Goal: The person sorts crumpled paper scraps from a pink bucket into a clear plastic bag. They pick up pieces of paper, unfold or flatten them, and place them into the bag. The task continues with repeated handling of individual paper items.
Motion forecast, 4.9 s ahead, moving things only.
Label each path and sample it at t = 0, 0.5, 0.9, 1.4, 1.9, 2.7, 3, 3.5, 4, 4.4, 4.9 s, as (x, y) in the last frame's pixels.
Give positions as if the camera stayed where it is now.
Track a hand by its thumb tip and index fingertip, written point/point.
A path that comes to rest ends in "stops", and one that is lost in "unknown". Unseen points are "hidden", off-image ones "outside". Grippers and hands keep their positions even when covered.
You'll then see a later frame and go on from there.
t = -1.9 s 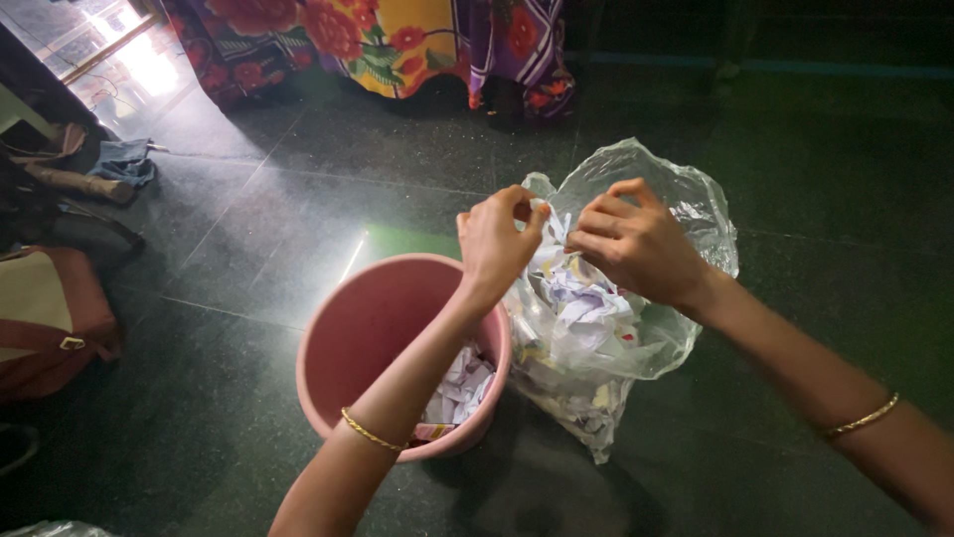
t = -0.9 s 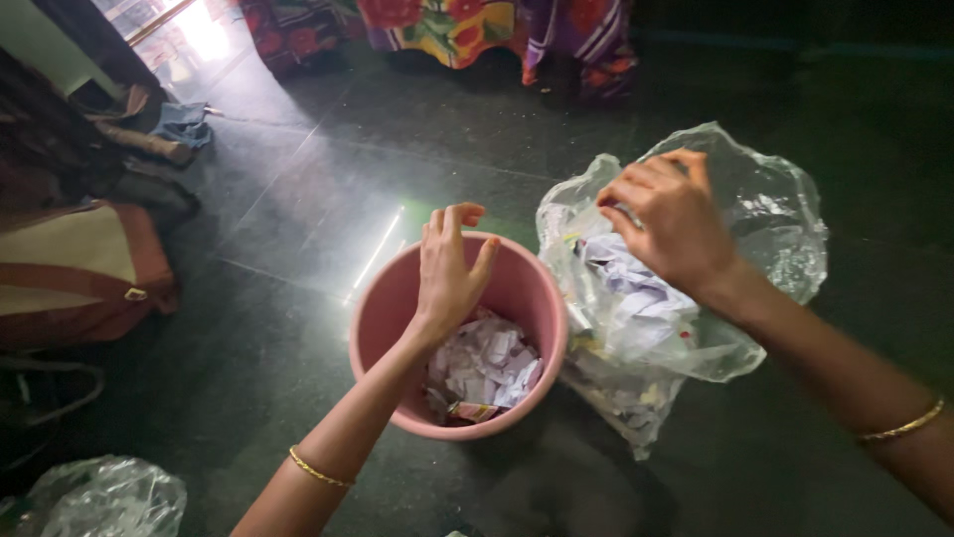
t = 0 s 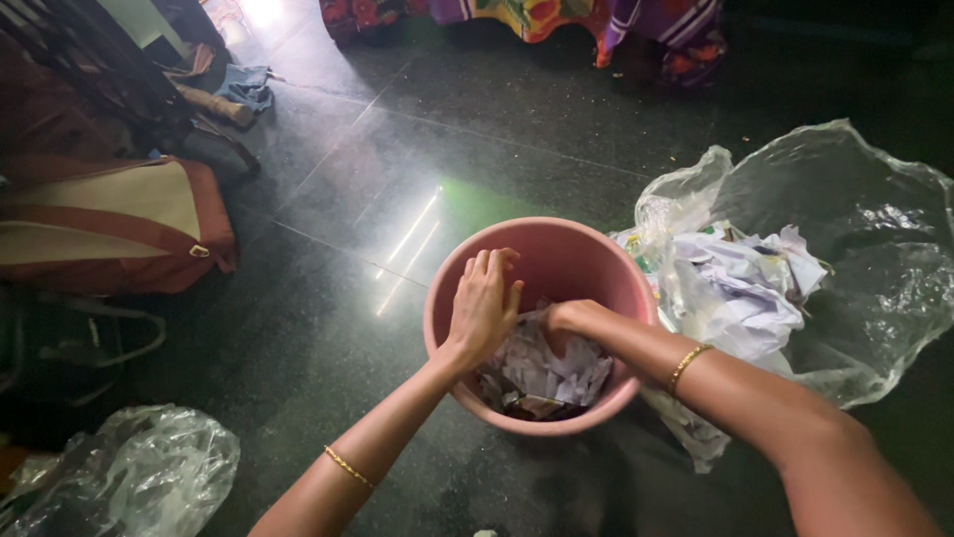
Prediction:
crumpled white paper piece: (540, 331) (533, 306) (570, 283) (621, 245) (694, 209) (712, 241) (712, 258) (717, 254) (709, 212) (856, 168) (811, 235)
left hand: (518, 283)/(512, 256) (486, 252)/(486, 243) (559, 281)/(568, 265) (600, 245)/(595, 241) (671, 258)/(665, 244) (738, 234)/(723, 227) (756, 245)/(725, 245) (786, 223)/(772, 225) (657, 156)/(663, 172) (593, 151)/(605, 170) (654, 165)/(646, 154)
right hand: (562, 350)/(554, 344) (532, 298)/(527, 286) (588, 279)/(583, 264) (688, 254)/(698, 243) (823, 196)/(839, 188) (806, 237)/(800, 199) (791, 246)/(786, 231) (794, 240)/(808, 231) (861, 186)/(867, 188) outside (909, 154)/(943, 117)

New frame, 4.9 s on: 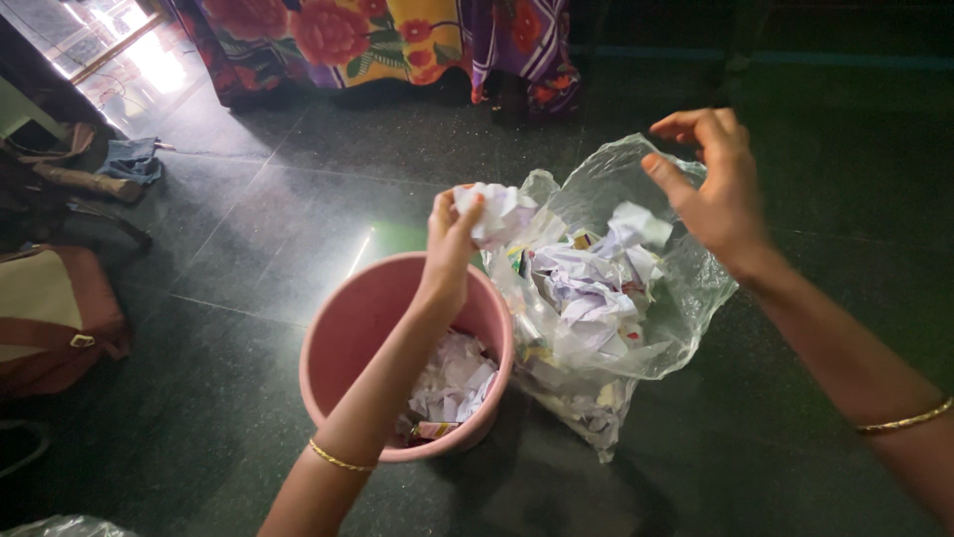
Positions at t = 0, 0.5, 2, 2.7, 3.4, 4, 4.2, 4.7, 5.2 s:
small translucent plastic bag: (447, 373) (447, 373) (447, 373) (444, 391) (416, 304) (412, 294) (444, 293) (493, 293) (554, 270)
left hand: (475, 198)/(474, 189) (542, 227)/(540, 199) (372, 307)/(371, 300) (387, 330)/(385, 321) (403, 318)/(387, 283) (382, 261)/(399, 256) (405, 259)/(412, 250) (464, 257)/(471, 245) (468, 266)/(473, 267)
right hand: (645, 167)/(659, 136) (622, 195)/(631, 160) (433, 364)/(424, 359) (431, 364)/(426, 363) (427, 271)/(425, 257) (436, 262)/(433, 244) (453, 304)/(445, 232) (545, 262)/(535, 245) (620, 174)/(616, 198)

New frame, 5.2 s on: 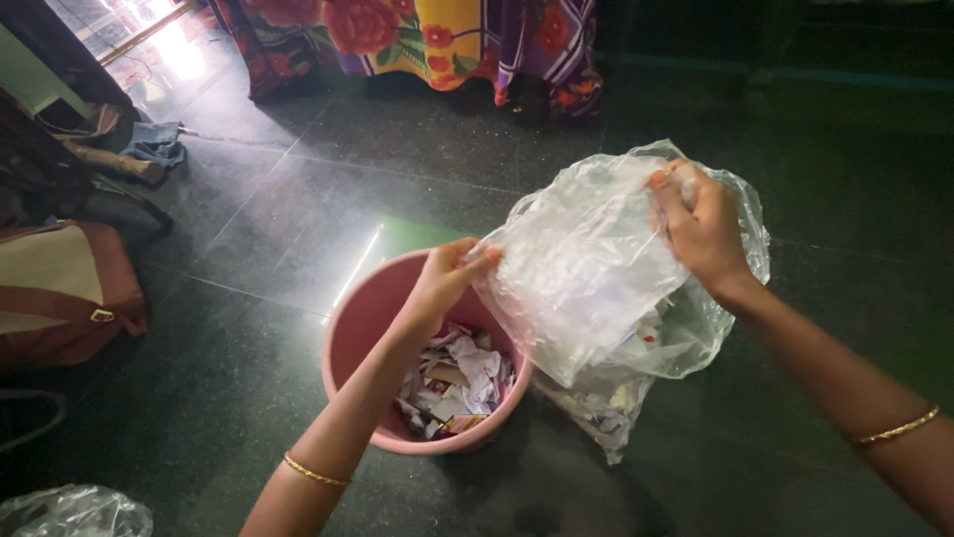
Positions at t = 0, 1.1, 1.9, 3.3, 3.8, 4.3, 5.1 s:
small translucent plastic bag: (581, 265) (571, 261) (598, 205) (565, 237) (574, 243) stops
left hand: (495, 257)/(498, 259) (526, 225)/(548, 232) (592, 297)/(549, 188) (565, 246)/(558, 222) (487, 236)/(477, 220) (446, 267)/(447, 265) (368, 262)/(392, 268)
right hand: (656, 173)/(649, 197) (556, 226)/(565, 225) (608, 204)/(602, 172) (589, 251)/(580, 234) (613, 212)/(602, 206) (479, 317)/(460, 301) (433, 369)/(422, 365)

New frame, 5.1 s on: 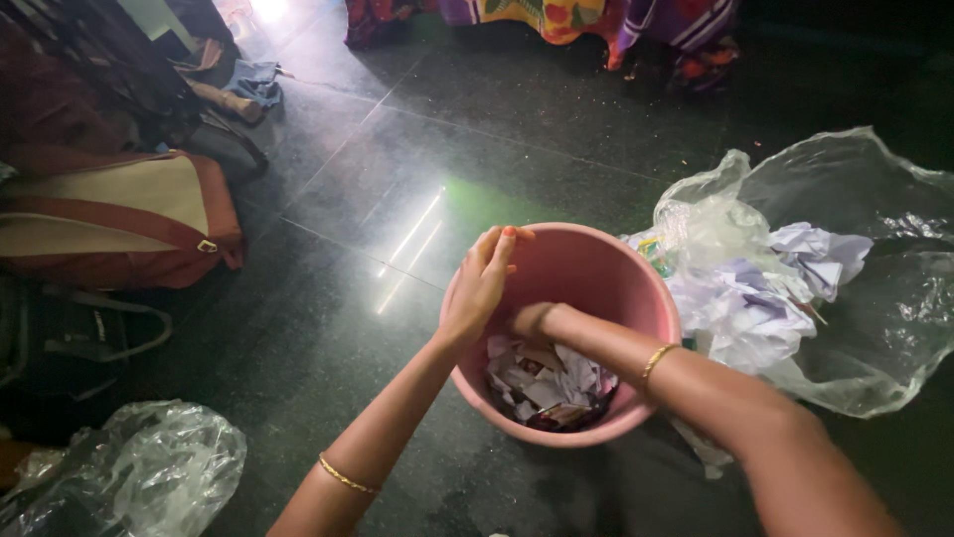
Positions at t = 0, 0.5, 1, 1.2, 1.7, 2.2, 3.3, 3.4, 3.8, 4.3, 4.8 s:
thin paper strip: hidden (564, 284) (816, 139) hidden hidden hidden hidden hidden hidden hidden hidden
crumpled white paper sheet: hidden hidden hidden hidden hidden hidden (567, 324) (569, 320) (609, 274) (701, 260) (751, 228)
left hand: (508, 230)/(527, 239) (499, 211)/(524, 217) (585, 216)/(605, 223) (596, 221)/(617, 228) (593, 220)/(612, 229) (558, 239)/(568, 244) (542, 263)/(546, 258) (538, 260)/(540, 256) (600, 286)/(581, 252) (672, 261)/(656, 234) (640, 217)/(638, 192)
right hand: (524, 345)/(513, 339) (593, 285)/(583, 260) (893, 186)/(854, 182) (843, 237)/(832, 190) (817, 245)/(804, 215) (574, 324)/(565, 320) (569, 316)/(563, 314) (575, 308)/(566, 304) (648, 280)/(634, 262) (755, 271)/(757, 241) (862, 230)/(868, 206)

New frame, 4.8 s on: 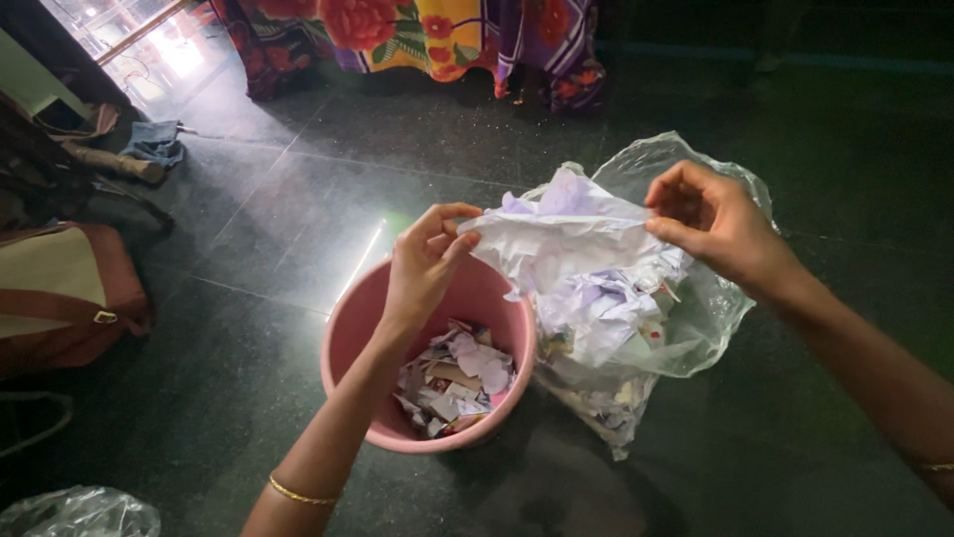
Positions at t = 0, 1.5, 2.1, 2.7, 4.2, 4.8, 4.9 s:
crumpled white paper sheet: (566, 236) (590, 232) (579, 244) (539, 242) (567, 259) (627, 186) (647, 202)
left hand: (476, 236)/(475, 214) (515, 292)/(523, 184) (516, 290)/(502, 199) (499, 266)/(520, 190) (520, 191)/(532, 210) (541, 173)/(544, 171) (594, 206)/(580, 183)
right hand: (645, 228)/(650, 207) (651, 174)/(643, 191) (627, 201)/(654, 133) (560, 290)/(558, 200) (583, 220)/(589, 210) (689, 145)/(695, 140) (675, 165)/(688, 161)

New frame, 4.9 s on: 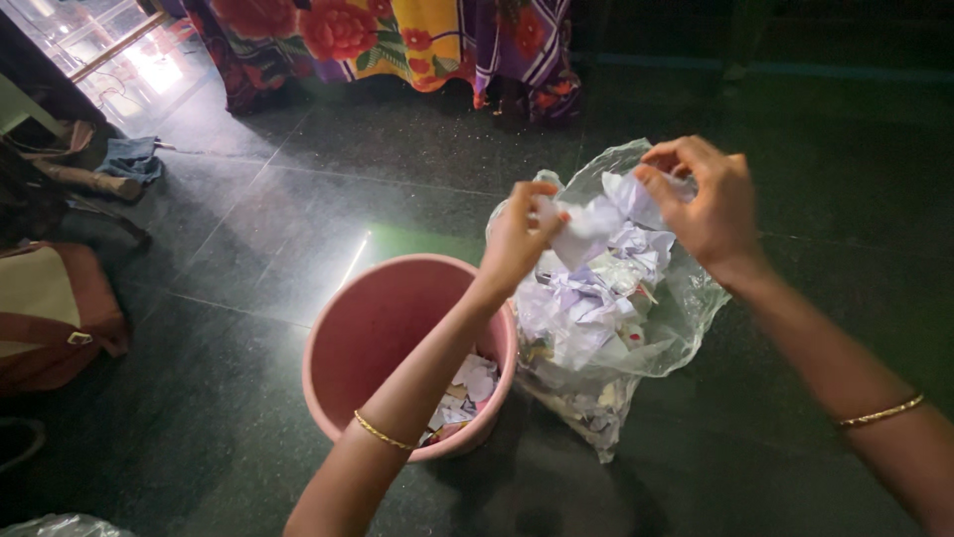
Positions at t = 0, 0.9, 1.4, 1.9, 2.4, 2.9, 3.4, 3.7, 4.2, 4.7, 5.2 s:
crumpled white paper sheet: (604, 216) (650, 249) stops
left hand: (565, 215)/(550, 193) (539, 404)/(554, 385) (545, 362)/(541, 353) (547, 237)/(514, 189) (522, 250)/(499, 243) (440, 237)/(438, 202) (497, 226)/(477, 192) (609, 327)/(605, 313) (578, 387)/(569, 384) (562, 379)/(561, 362) (572, 377)/(554, 368)
right hand: (639, 174)/(651, 170) (593, 356)/(564, 310) (546, 365)/(530, 363) (579, 233)/(571, 221) (650, 190)/(650, 155) (727, 169)/(731, 159) (621, 395)/(601, 334) (613, 374)/(614, 365) (570, 331)/(554, 328) (588, 346)/(575, 350) (614, 360)/(595, 362)

